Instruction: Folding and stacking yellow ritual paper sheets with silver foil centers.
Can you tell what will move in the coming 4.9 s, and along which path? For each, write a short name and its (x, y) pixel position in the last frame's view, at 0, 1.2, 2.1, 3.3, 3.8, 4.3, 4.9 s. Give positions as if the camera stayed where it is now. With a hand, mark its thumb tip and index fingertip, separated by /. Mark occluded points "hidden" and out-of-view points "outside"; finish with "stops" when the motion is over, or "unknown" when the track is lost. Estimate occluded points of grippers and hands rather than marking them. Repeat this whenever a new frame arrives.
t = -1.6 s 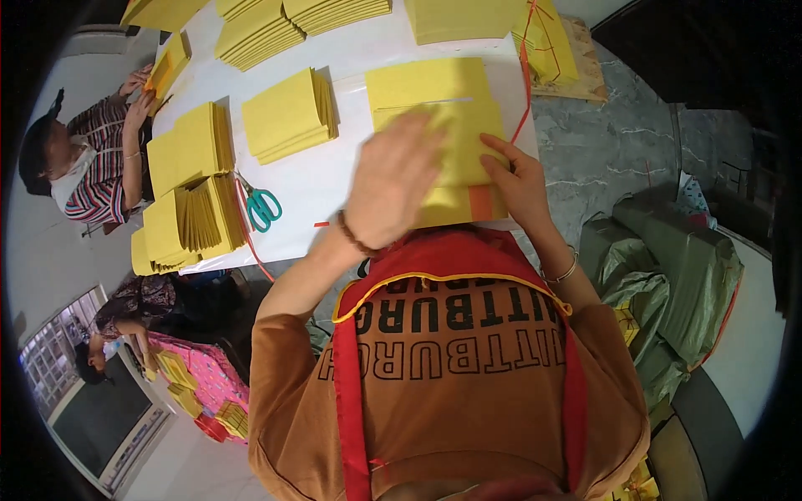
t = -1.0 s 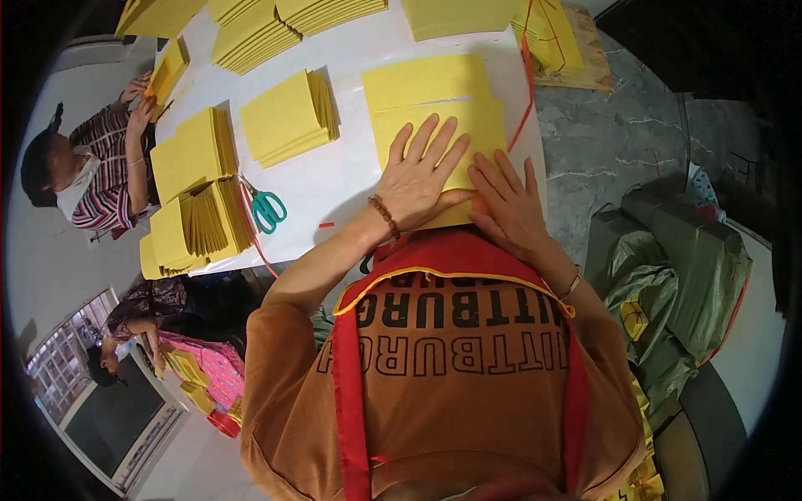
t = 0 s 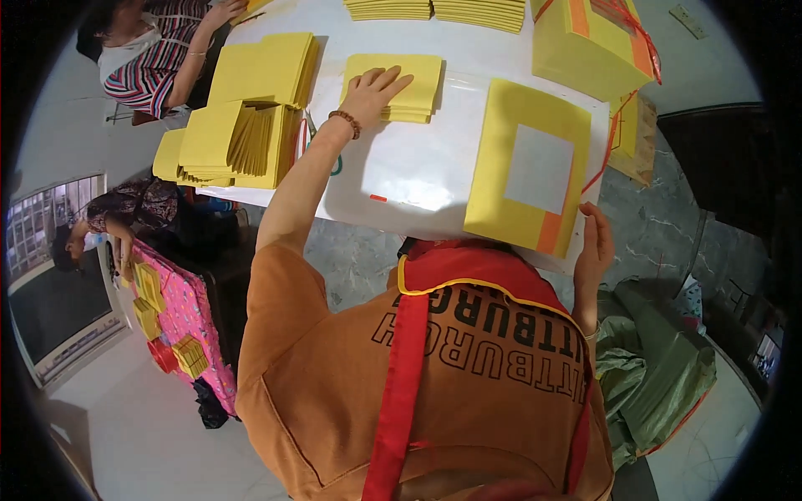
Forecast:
bunch of yellow ritual paper sheets: (531, 163) (523, 164) (522, 166) (528, 184) (519, 173) (523, 168) (526, 177)
left hand: (381, 107)/(409, 79) (511, 237)/(524, 216) (508, 205)/(505, 206) (472, 204)/(473, 194) (485, 168)/(487, 170) (523, 183)/(533, 154) (534, 215)/(541, 183)
right hand: (591, 219)/(585, 204) (572, 210)/(564, 201) (584, 207)/(564, 199) (546, 242)/(550, 226) (556, 200)/(565, 178) (556, 195)/(564, 174) (543, 199)/(550, 170)

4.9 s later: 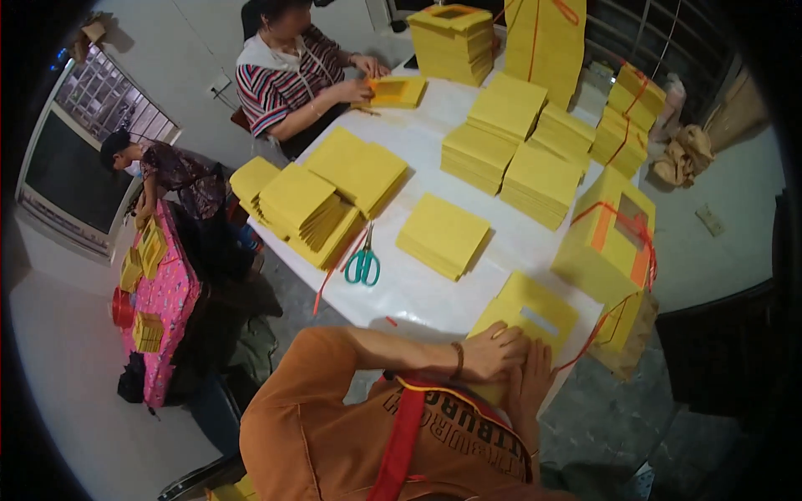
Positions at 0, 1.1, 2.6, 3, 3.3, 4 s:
bunch of yellow ritual paper sheets: (511, 347) (520, 334) (448, 225) stops
left hand: (506, 378)/(521, 355) (514, 348)/(533, 337) (476, 370)/(503, 352) (488, 378)/(491, 372) (492, 368)/(491, 365) (491, 361)/(489, 362)
right hand: (517, 367)/(532, 346) (559, 370)/(573, 353) (534, 377)/(540, 366) (535, 375)/(538, 365) (536, 374)/(540, 363) (528, 388)/(538, 371)

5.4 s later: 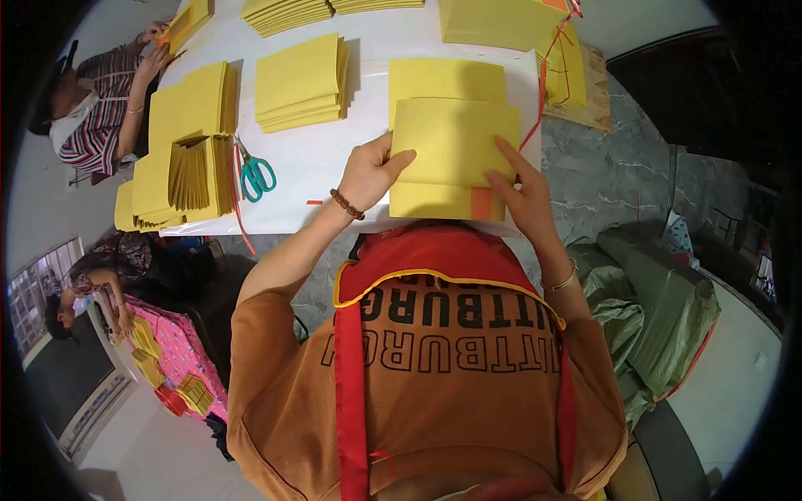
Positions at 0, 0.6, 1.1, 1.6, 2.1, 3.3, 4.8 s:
bunch of yellow ritual paper sheets: (455, 143) (453, 143) (449, 144) (453, 139) (418, 84) (282, 76) (282, 76)
left hand: (410, 153)/(411, 146) (405, 151)/(391, 119) (453, 208)/(469, 157) (462, 183)/(485, 146) (398, 100)/(419, 73) (432, 208)/(446, 173) (435, 194)/(437, 179)
right hand: (491, 173)/(497, 140) (495, 160)/(497, 137) (496, 162)/(502, 139) (484, 192)/(491, 153) (566, 165)/(549, 138) (504, 166)/(500, 153) (495, 178)/(495, 164)

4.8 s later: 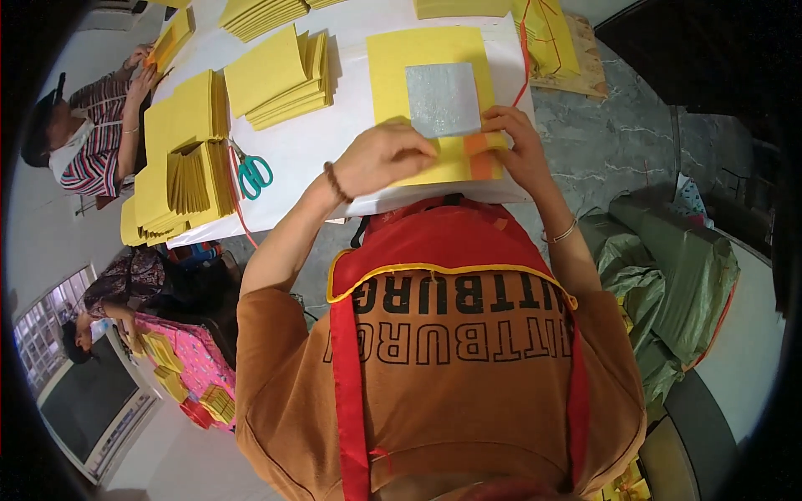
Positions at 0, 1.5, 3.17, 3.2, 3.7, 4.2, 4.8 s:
bunch of yellow ritual paper sheets: (435, 104) (431, 112) (432, 108) (431, 108) (252, 51) (287, 77) (269, 68)
left hand: (426, 163)/(427, 148) (396, 124)/(369, 93) (448, 151)/(454, 115) (449, 149)/(454, 114) (247, 84)/(254, 45) (299, 114)/(301, 73) (370, 119)/(382, 83)
right hand: (489, 143)/(487, 128) (479, 121)/(482, 98) (462, 161)/(470, 115) (464, 160)/(470, 114) (509, 132)/(513, 102) (495, 130)/(491, 116) (498, 136)/(495, 118)

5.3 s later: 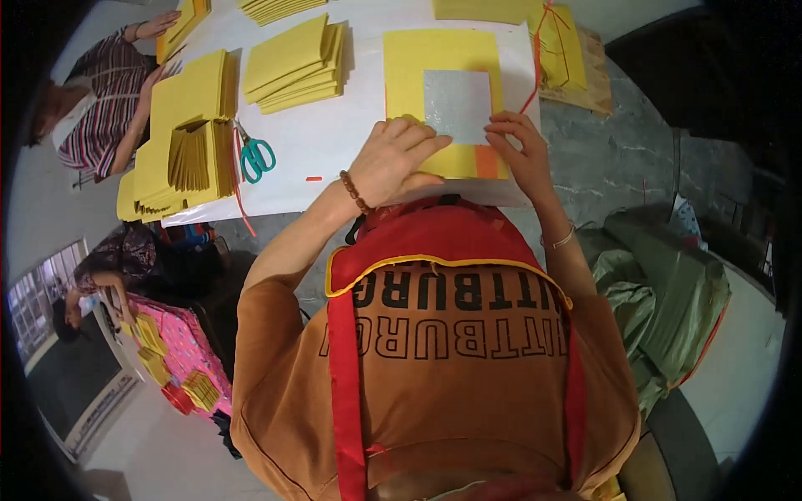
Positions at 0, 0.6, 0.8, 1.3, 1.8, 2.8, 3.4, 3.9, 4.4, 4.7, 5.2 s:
bunch of yellow ritual paper sheets: (446, 105) (443, 103) (444, 102) (444, 103) (444, 105) (441, 100) (446, 101) (448, 135) (444, 117) stops
left hand: (434, 180)/(447, 139) (430, 138)/(428, 136) (427, 138)/(426, 138) (423, 142)/(426, 138) (430, 166)/(458, 154) (426, 145)/(435, 136) (403, 184)/(404, 100) (391, 168)/(412, 155) (398, 121)/(400, 125) (400, 118)/(400, 124) (419, 117)/(424, 90)
right hand: (493, 138)/(491, 129) (509, 139)/(496, 130) (492, 151)/(490, 132) (494, 149)/(490, 127) (498, 130)/(491, 127) (503, 138)/(497, 121) (493, 145)/(487, 130) (505, 179)/(492, 164) (496, 141)/(498, 115) (489, 134)/(492, 120) (487, 135)/(491, 121)

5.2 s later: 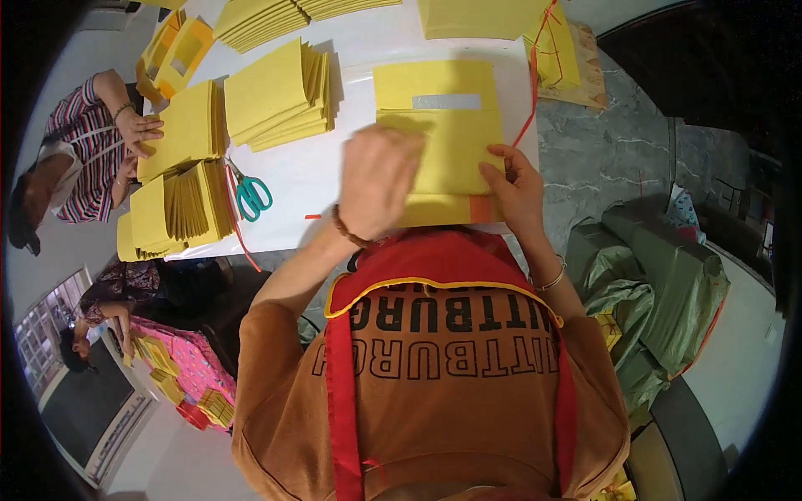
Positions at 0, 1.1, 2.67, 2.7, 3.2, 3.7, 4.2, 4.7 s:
bunch of yellow ritual paper sheets: (441, 152) (445, 154) (273, 94) (267, 89) hidden hidden hidden hidden
stack of folded yellow paper: (282, 101) (282, 101) (275, 94) (269, 89) (319, 70) (321, 62) (268, 33) (254, 45)
left hand: (414, 162)/(418, 135) (455, 184)/(466, 153) (249, 111)/(247, 95) (242, 109)/(236, 92) (306, 116)/(260, 72) (310, 106)/(271, 61) (284, 81)/(261, 54) (256, 83)/(233, 53)
right hand: (484, 166)/(488, 150) (513, 173)/(501, 147) (298, 89)/(317, 51) (295, 87)/(308, 38) (367, 94)/(344, 36) (354, 77)/(331, 37) (310, 62)/(302, 56) (324, 59)/outside

